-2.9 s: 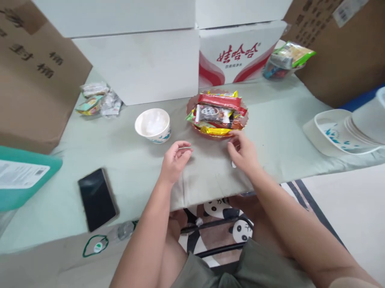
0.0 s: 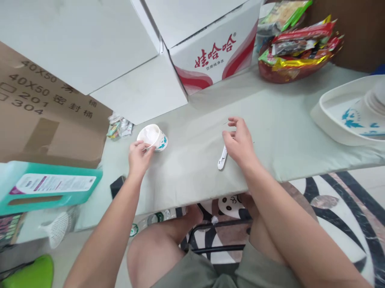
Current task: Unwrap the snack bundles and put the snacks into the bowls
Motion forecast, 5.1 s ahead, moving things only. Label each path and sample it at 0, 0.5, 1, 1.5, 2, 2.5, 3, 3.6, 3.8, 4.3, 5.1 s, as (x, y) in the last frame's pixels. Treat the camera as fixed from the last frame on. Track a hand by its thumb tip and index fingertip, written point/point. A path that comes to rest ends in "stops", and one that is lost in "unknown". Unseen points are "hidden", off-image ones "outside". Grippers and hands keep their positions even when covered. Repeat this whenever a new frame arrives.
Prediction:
folded wad of clear plastic wrap: (150, 135) (245, 87) (313, 73) (325, 68) hidden hidden hidden (339, 67) (339, 67) (339, 67) hidden
white paper cup with blue print: (153, 138) (244, 94) (305, 79) (317, 74) (317, 89) stops
white plastic bowl: outside outside outside outside outside outside outside (225, 101) (227, 105) stops
white paper cup with blue print: outside outside outside outside outside outside outside (222, 95) (222, 97) (178, 117) (181, 122)
left hand: (155, 147)/(152, 147) (244, 102)/(240, 103) (303, 93)/(298, 94) (312, 86)/(308, 87) outside outside outside (221, 115)/(221, 115) (222, 116)/(219, 114) (184, 126)/(179, 130) (159, 171)/(158, 160)
right hand: (225, 134)/(227, 122) (250, 116)/(253, 107) (285, 107)/(292, 98) (289, 104)/(294, 97) (294, 104)/(293, 100) (310, 97)/(302, 93) (278, 110)/(276, 106) (245, 118)/(246, 115) (245, 118)/(247, 115) (232, 125)/(235, 120) (197, 160)/(199, 157)

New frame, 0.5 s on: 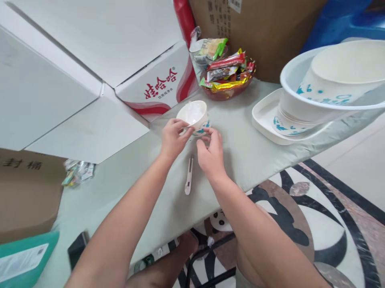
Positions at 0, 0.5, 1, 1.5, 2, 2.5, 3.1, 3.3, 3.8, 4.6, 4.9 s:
folded wad of clear plastic wrap: (192, 114) (244, 92) (253, 86) hidden hidden hidden (256, 89) (256, 89) (256, 89) hidden hidden
white paper cup with blue print: (194, 118) (242, 97) (250, 91) (255, 102) stops
white plastic bowl: (331, 90) (331, 90) (331, 90) (331, 90) (355, 87) (323, 48) (182, 126) (185, 129) stops
white paper cup with blue print: (344, 70) (344, 70) (344, 70) (344, 70) (351, 64) (274, 25) (175, 123) (174, 126) (138, 152) (144, 155) (144, 155)
left hand: (193, 128)/(191, 128) (242, 110)/(239, 111) (248, 102)/(246, 103) (291, 61)/(294, 60) (309, 106)/(324, 98) (272, 88)/(255, 96) (179, 141)/(179, 141) (180, 143)/(176, 142) (145, 160)/(141, 164) (121, 221)/(119, 207) (101, 221)/(105, 210)
right hand: (200, 141)/(202, 131) (227, 127)/(233, 116) (228, 125)/(234, 115) (231, 125)/(232, 120) (238, 120)/(236, 114) (220, 132)/(220, 128) (196, 144)/(198, 139) (197, 144)/(199, 140) (188, 151)/(190, 146) (161, 196)/(163, 191) (96, 206)/(91, 198)

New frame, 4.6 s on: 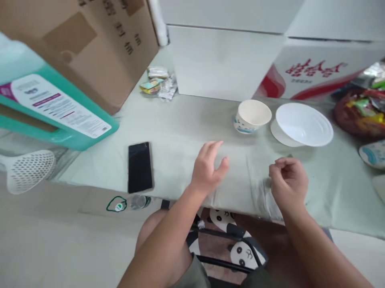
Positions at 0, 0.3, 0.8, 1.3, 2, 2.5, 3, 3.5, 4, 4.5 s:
bundle of white snack packets: (168, 89) (168, 89) (169, 83) (192, 131) (233, 166) (230, 170) (227, 169) (230, 171) (228, 171) (233, 170)
clear plastic wrap sheet: (169, 86) (169, 86) (171, 79) (192, 126) (233, 164) (232, 170) (229, 168) (232, 170) (230, 170) (234, 168)
left hand: (225, 156)/(224, 143) (197, 141)/(196, 134) (176, 138)/(180, 135) (171, 133)/(172, 137) (229, 142)/(225, 142) (230, 146)/(230, 146) (229, 149)/(226, 149) (235, 153)/(231, 152) (233, 150)/(231, 149) (236, 155)/(235, 156)
right hand: (268, 164)/(272, 161) (191, 124)/(190, 113) (156, 97)/(162, 91) (192, 143)/(193, 142) (240, 192)/(239, 170) (239, 189)/(231, 177) (231, 191)/(223, 189) (232, 193)/(226, 187) (235, 195)/(222, 195) (240, 182)/(233, 184)

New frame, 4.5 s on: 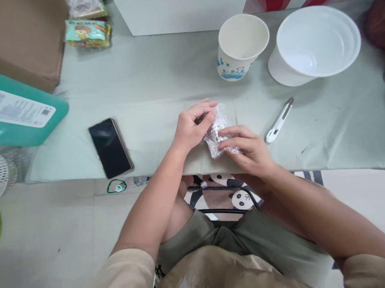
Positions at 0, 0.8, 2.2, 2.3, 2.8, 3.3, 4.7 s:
bundle of white snack packets: (217, 134) (219, 131) (222, 126) (223, 128) (223, 128) (222, 128) (226, 128)
clear plastic wrap sheet: (219, 132) (221, 129) (227, 124) (226, 125) (226, 127) (224, 124) (229, 126)
white utility knife: (279, 121) (279, 121) (299, 120) (292, 118) (263, 124) (256, 134) (287, 187)
left hand: (217, 114)/(219, 116) (227, 152)/(222, 109) (232, 150)/(220, 114) (232, 150)/(222, 114) (232, 148)/(222, 115) (230, 145)/(222, 111) (233, 149)/(225, 118)
right hand: (225, 147)/(218, 150) (229, 146)/(227, 138) (282, 120)/(276, 112) (270, 120)/(271, 116) (242, 119)/(241, 115) (235, 131)/(238, 126) (265, 173)/(265, 171)

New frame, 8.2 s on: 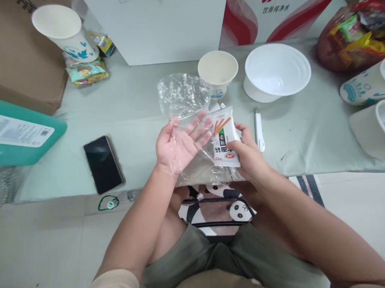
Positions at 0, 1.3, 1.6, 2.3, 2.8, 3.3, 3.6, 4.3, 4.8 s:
bundle of white snack packets: (224, 138) (269, 71) (268, 69) (271, 71) stops
clear plastic wrap sheet: (189, 124) (188, 135) (190, 136) (190, 137) (222, 141) (220, 143) (220, 140) (217, 140) (223, 141)
left hand: (176, 117)/(186, 124) (168, 115)/(173, 124) (171, 115)/(179, 124) (168, 116)/(186, 122) (193, 128)/(193, 128) (181, 115)/(183, 120) (185, 120)/(182, 115) (182, 127)/(181, 120) (176, 111)/(170, 117)
right hand: (224, 142)/(232, 126) (264, 73)/(282, 60) (272, 77)/(274, 73) (218, 147)/(215, 137) (256, 127)/(266, 117) (265, 127)/(267, 117) (248, 139)/(255, 117) (258, 133)/(257, 124) (268, 129)/(274, 135)

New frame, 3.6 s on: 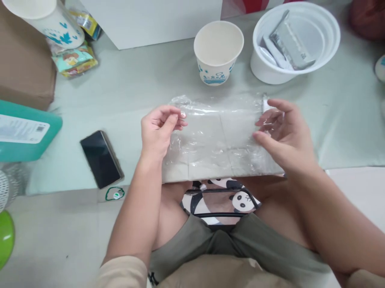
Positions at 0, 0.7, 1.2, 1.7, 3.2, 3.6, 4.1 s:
clear plastic wrap sheet: (220, 134) (217, 133) (222, 136) (219, 139) (200, 155) (205, 143) (221, 134)
left hand: (179, 111)/(176, 106) (177, 120)/(176, 112) (166, 102)/(162, 109) (168, 96)/(163, 113) (202, 150)/(192, 152) (179, 101)/(183, 111) (214, 132)/(205, 112)
right hand: (252, 133)/(262, 106) (264, 125)/(264, 114) (277, 121)/(284, 128) (254, 131)/(262, 118) (221, 166)/(216, 147) (218, 159)/(223, 159) (231, 138)/(243, 128)

